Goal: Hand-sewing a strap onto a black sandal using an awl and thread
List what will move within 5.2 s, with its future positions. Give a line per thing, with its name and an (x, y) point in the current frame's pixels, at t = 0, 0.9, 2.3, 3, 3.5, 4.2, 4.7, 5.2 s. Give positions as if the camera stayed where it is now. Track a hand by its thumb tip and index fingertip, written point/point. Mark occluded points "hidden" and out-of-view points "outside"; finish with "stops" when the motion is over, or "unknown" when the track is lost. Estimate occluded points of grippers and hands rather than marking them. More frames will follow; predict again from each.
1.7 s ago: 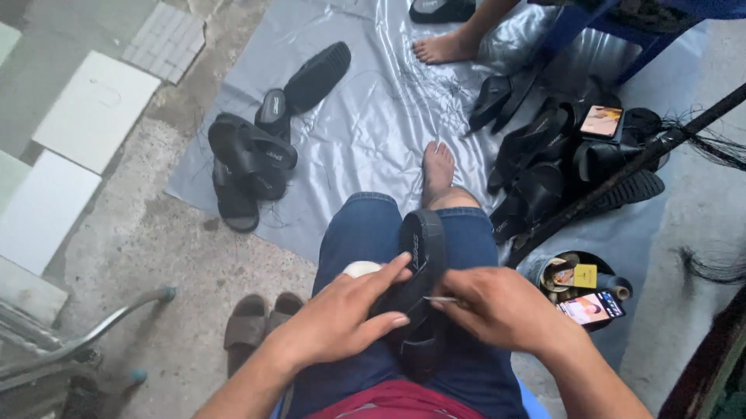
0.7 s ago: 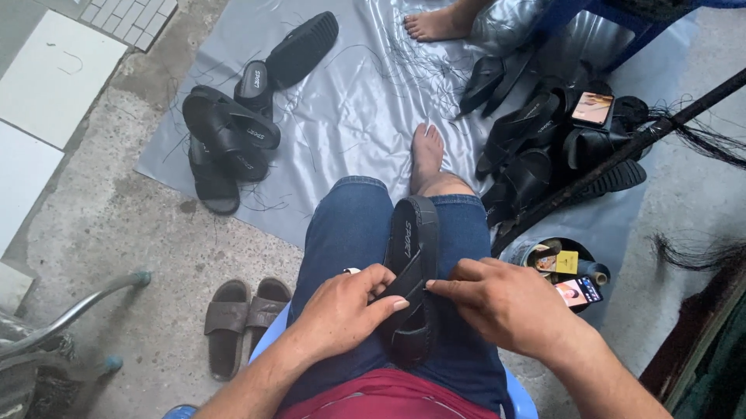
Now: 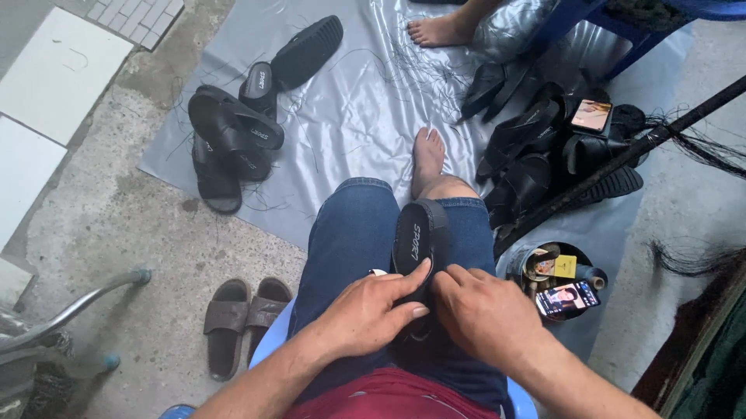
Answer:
sewing awl: hidden hidden hidden (520, 313) (456, 295) (464, 297) (469, 290) (476, 290)
left hand: (421, 311)/(432, 262) (393, 285)/(397, 286) (430, 305)/(435, 246) (442, 285)/(442, 282) (425, 317)/(425, 316) (387, 286)/(415, 261) (285, 192)/(308, 209) (398, 282)/(418, 259)
right hand: (436, 300)/(449, 299) (441, 305)/(432, 290) (489, 318)/(455, 281) (479, 329)/(469, 262) (448, 306)/(465, 306) (464, 302)/(456, 278) (445, 289)/(443, 288) (449, 287)/(446, 285)

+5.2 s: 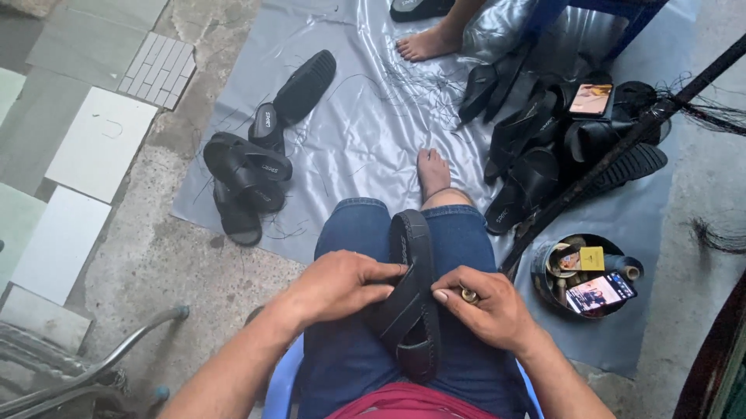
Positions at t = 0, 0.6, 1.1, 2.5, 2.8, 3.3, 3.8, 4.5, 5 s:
sewing awl: (465, 293) (492, 300) (431, 295) hidden hidden hidden hidden hidden hidden
left hand: (388, 293)/(408, 269) (286, 264)/(293, 268) (403, 318)/(405, 270) (438, 334)/(436, 320) (433, 334)/(433, 322) (430, 336)/(431, 321) (409, 331)/(412, 316) (391, 290)/(403, 286) (389, 305)/(408, 283)
right hand: (438, 293)/(436, 291) (470, 309)/(465, 294) (456, 305)/(430, 292) (461, 313)/(440, 298) (457, 309)/(435, 300) (447, 309)/(430, 302) (439, 311)/(428, 300) (443, 312)/(428, 296) (451, 320)/(429, 295)

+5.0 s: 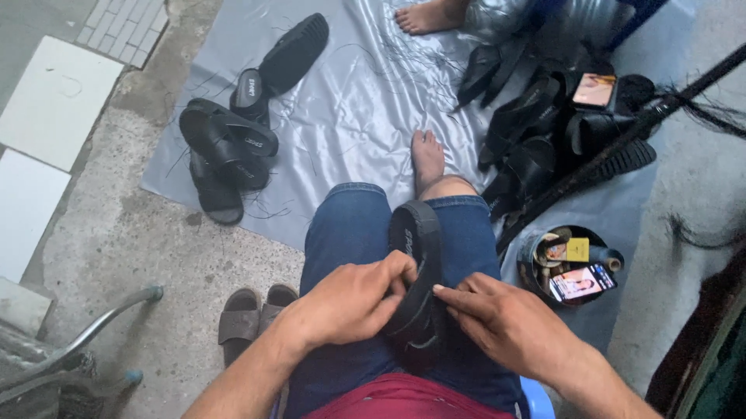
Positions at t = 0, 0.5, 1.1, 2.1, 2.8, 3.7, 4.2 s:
sewing awl: hidden hidden (451, 303) hidden (484, 297) (458, 296) (431, 301)
left hand: (394, 301)/(416, 279) (414, 292)/(432, 264) (424, 321)/(426, 313) (388, 327)/(409, 311) (341, 279)/(367, 284) (285, 272)/(281, 274) (408, 319)/(398, 300)
right hand: (456, 317)/(434, 290) (511, 315)/(468, 281) (447, 310)/(460, 311) (594, 240)/(603, 224) (456, 298)/(451, 292) (477, 325)/(447, 289) (468, 315)/(430, 296)

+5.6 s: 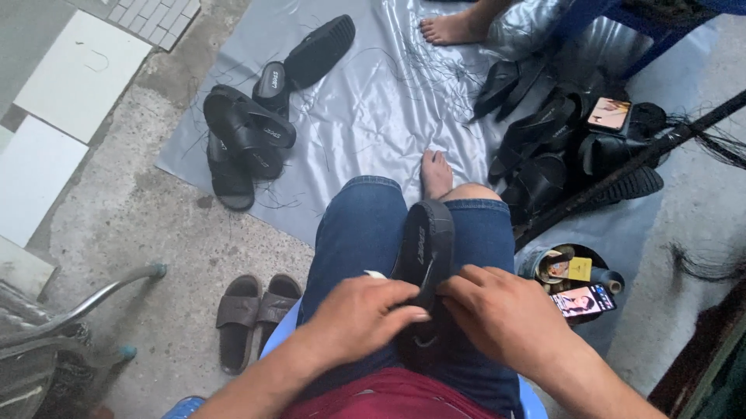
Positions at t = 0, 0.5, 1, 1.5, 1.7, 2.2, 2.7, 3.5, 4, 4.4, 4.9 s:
black cross-strap sandal: (425, 283) (429, 276) (428, 275) (431, 286) (431, 285) (436, 289) (443, 296) (445, 291) (440, 291) (436, 294) (434, 293)
sewing awl: hidden hidden hidden hidden hidden (466, 294) (703, 274) (488, 292) (489, 294) (514, 324) (454, 294)
left hand: (423, 313)/(416, 300) (411, 290)/(424, 287) (405, 290)/(408, 273) (443, 303)/(451, 263) (453, 297)/(460, 287) (436, 314)/(440, 308) (422, 322)/(429, 317) (381, 227)/(403, 233) (409, 275)/(429, 260) (310, 251)/(323, 250) (426, 308)/(432, 247)
right hand: (447, 302)/(452, 297) (453, 305)/(441, 286) (453, 310)/(438, 281) (517, 314)/(479, 270) (512, 316)/(479, 269) (465, 302)/(477, 302) (657, 250)/(652, 250) (464, 288)/(461, 284) (462, 285)/(461, 281) (489, 327)/(483, 316) (481, 306)/(451, 290)

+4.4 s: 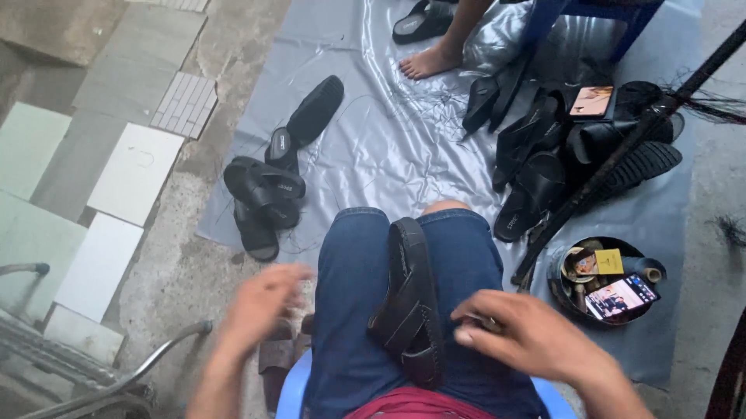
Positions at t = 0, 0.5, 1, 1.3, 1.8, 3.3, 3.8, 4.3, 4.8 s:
black cross-strap sandal: (408, 304) (406, 303) (408, 300) (407, 299) (408, 287) (401, 289) (404, 298) stops
sewing awl: (484, 322) (426, 302) (424, 299) hidden hidden hidden hidden hidden hidden
left hand: (298, 283)/(313, 281) (394, 316)/(396, 262) (397, 314)/(393, 307) (397, 311)/(378, 322) (431, 327)/(417, 343) (410, 331)/(408, 329) (347, 327)/(351, 332) (390, 293)/(387, 280) (381, 298)/(418, 272)
right hand: (459, 328)/(457, 319) (452, 310)/(424, 298) (458, 303)/(421, 295) (455, 304)/(420, 293) (457, 317)/(434, 297) (447, 312)/(431, 302) (441, 313)/(426, 299) (437, 312)/(424, 293) (466, 319)/(433, 286)

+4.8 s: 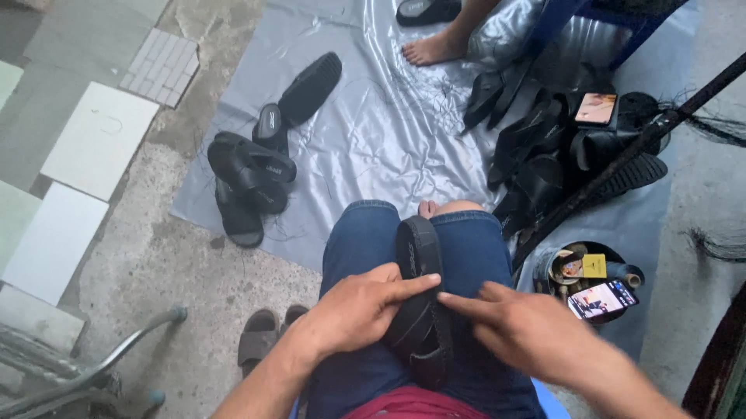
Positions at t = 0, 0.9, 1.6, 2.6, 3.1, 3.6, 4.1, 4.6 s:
sewing awl: hidden (453, 311) (716, 279) (489, 299) (507, 300) (443, 299) stops
left hand: (397, 302)/(439, 277) (426, 328)/(430, 322) (410, 340)/(421, 330) (400, 307)/(421, 286) (323, 285)/(333, 301) (416, 316)/(417, 284) (411, 310)/(410, 311) (412, 308)/(411, 309)
right hand: (482, 325)/(447, 289) (450, 320)/(452, 317) outside (460, 294)/(453, 288) (482, 304)/(473, 281) (471, 311)/(442, 296) (473, 306)/(435, 295) (475, 306)/(436, 295)

